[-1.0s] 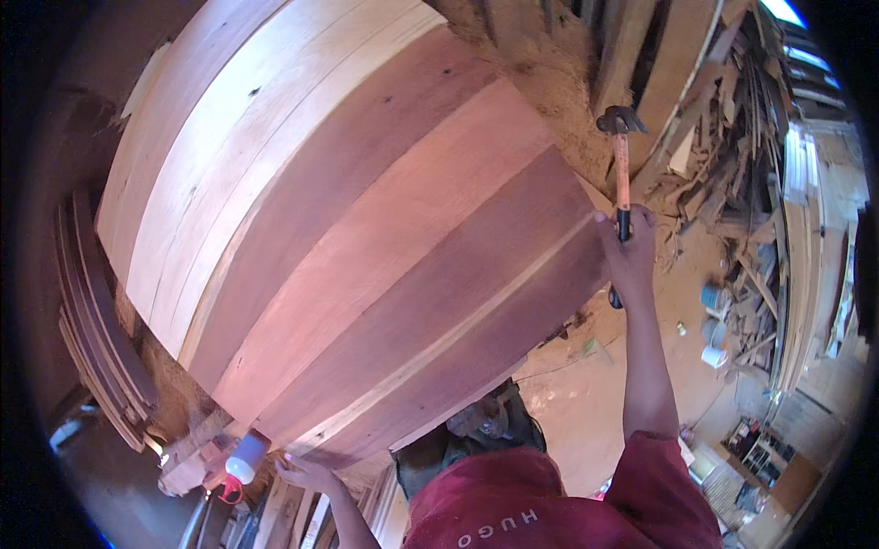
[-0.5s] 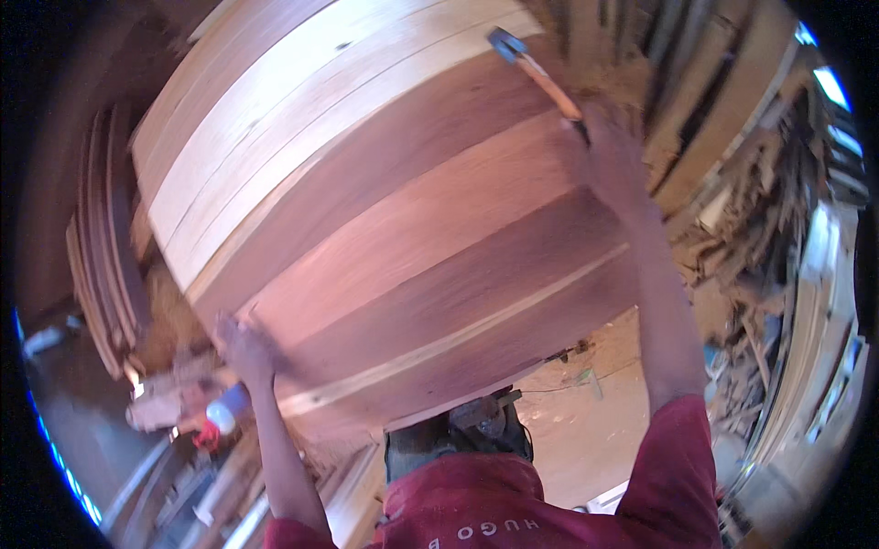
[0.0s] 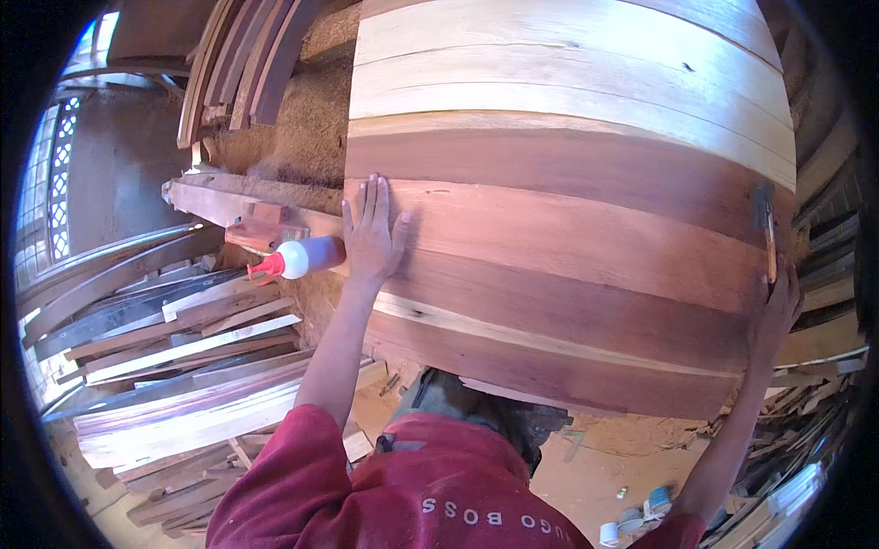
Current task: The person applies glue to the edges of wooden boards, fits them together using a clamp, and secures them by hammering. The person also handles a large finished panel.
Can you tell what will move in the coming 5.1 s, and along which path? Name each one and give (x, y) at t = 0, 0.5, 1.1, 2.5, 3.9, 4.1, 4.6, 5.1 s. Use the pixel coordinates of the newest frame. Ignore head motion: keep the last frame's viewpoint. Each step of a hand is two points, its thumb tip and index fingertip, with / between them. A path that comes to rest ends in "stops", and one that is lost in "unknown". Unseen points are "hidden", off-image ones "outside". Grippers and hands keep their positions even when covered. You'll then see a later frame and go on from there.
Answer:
claw hammer with orange handle: (769, 242) (780, 248) (769, 314) (775, 314) (777, 305) stops
left hand: (405, 214)/(378, 180) (359, 200)/(344, 176) (305, 156)/(345, 165) (280, 191)/(325, 151) (332, 220)/(336, 216) (323, 219)/(328, 215) (312, 201)/(317, 195) (328, 132)/(323, 128)
right hand: (768, 278)/(785, 258) (776, 280)/(786, 274) (748, 338)/(755, 340) (752, 340)/(753, 347) (756, 331)/(757, 339) (758, 331)/(756, 343) (760, 336)/(759, 345) (760, 335)/(764, 340)

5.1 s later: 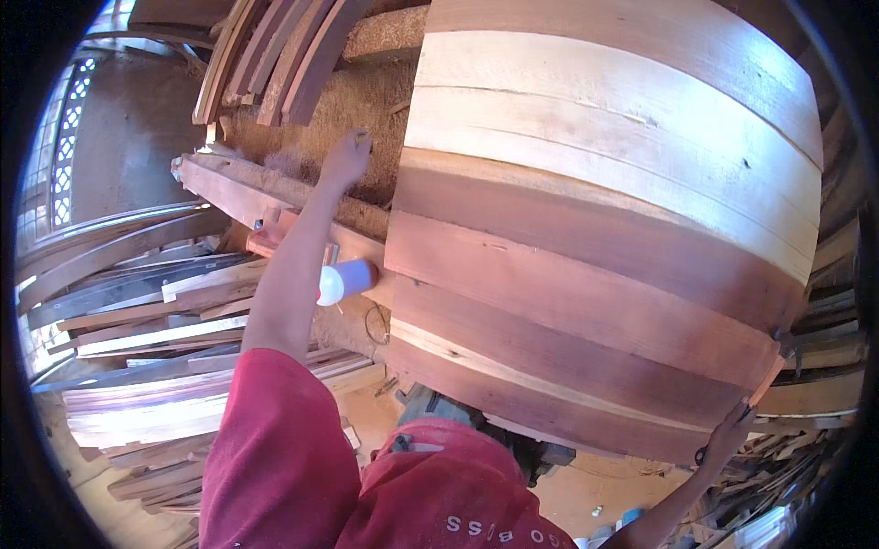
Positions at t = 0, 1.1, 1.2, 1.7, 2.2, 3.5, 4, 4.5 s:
claw hammer with orange handle: (768, 379) (761, 384) (759, 384) (755, 385) (761, 391) (554, 458) (250, 366) (324, 373)
left hand: (370, 148)/(363, 140) (386, 89)/(374, 82) (379, 84)/(369, 76) (427, 31)/(413, 22) (514, 36)/(489, 5) (522, 473)/(513, 454) (269, 389)/(280, 377) (332, 375)/(335, 382)
right hand: (747, 401)/(750, 402) (741, 401)/(738, 408) (738, 402)/(740, 404) (737, 400)/(736, 403) (738, 406)/(735, 408) (541, 488)/(527, 475) (343, 466)/(358, 446) (407, 434)/(419, 424)

